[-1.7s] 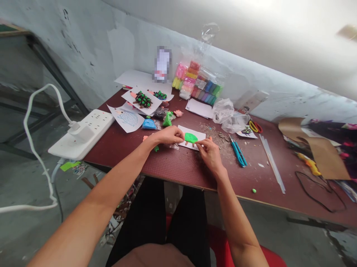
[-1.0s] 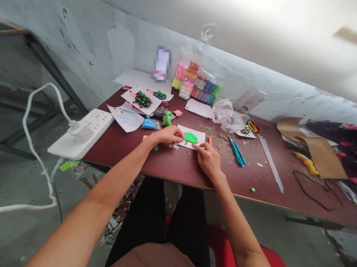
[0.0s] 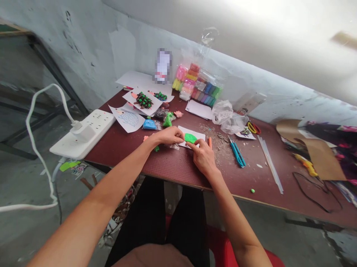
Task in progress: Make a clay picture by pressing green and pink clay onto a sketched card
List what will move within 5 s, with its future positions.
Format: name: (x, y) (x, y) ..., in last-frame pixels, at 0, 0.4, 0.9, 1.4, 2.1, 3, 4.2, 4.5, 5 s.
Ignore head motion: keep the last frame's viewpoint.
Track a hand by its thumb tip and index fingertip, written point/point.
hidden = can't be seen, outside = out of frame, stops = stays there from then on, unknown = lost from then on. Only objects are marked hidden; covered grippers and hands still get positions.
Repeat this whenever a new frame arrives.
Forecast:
clear packet of brown clay: (174, 147) (174, 147) (174, 147) (174, 147) (174, 147) (172, 144) (183, 128) (170, 124) (165, 125)
left hand: (182, 143)/(182, 145) (182, 143)/(182, 144) (182, 143)/(182, 144) (181, 143)/(181, 144) (182, 143)/(182, 144) (185, 140)/(182, 142) (185, 119)/(183, 122) (163, 104)/(164, 109) (173, 121)/(175, 124)
right hand: (195, 148)/(184, 144) (194, 147)/(184, 144) (193, 149)/(183, 146) (195, 149)/(185, 144) (193, 149)/(184, 144) (197, 148)/(188, 149) (193, 124)/(192, 131) (179, 122)/(177, 126) (191, 127)/(187, 124)

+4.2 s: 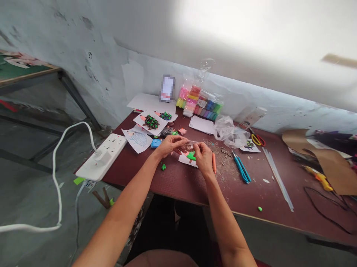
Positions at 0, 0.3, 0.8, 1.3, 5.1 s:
clear packet of brown clay: (187, 147) (175, 142) (170, 144) (165, 145) (165, 145)
left hand: (188, 140)/(186, 141) (168, 127)/(169, 131) (177, 139)/(179, 142) (185, 145)/(186, 148) (186, 144)/(188, 146)
right hand: (195, 144)/(194, 150) (183, 141)/(181, 144) (194, 144)/(190, 141) (222, 150)/(219, 147) (222, 144)/(219, 145)

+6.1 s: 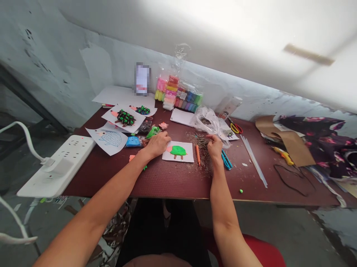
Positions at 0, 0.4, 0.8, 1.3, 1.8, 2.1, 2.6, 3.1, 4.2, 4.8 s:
right hand: (208, 142)/(204, 136) (203, 140)/(198, 135) (203, 141)/(198, 137) (203, 141)/(201, 141) (205, 138)/(202, 136) (203, 138)/(201, 138) (192, 139)/(190, 141) (186, 142)/(185, 143) (182, 145)/(180, 145) (183, 144)/(181, 145)

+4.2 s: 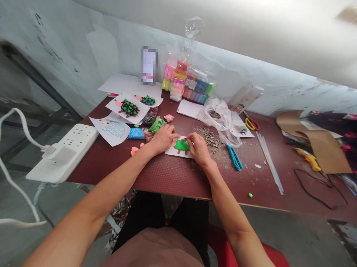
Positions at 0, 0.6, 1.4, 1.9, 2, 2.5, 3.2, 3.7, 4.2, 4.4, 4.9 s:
translucent white plastic bag: (220, 119) (220, 119) (220, 119) (214, 117) (212, 117) (214, 116) stops
right hand: (187, 140)/(185, 140) (189, 139)/(187, 140) (219, 130)/(218, 128) unknown

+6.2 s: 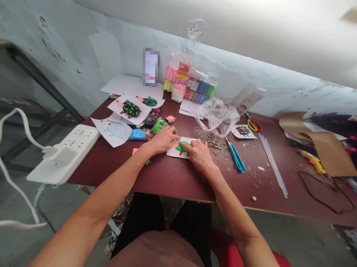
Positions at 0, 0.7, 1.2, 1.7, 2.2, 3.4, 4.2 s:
left hand: (175, 139)/(179, 141) (177, 152)/(178, 143) stops

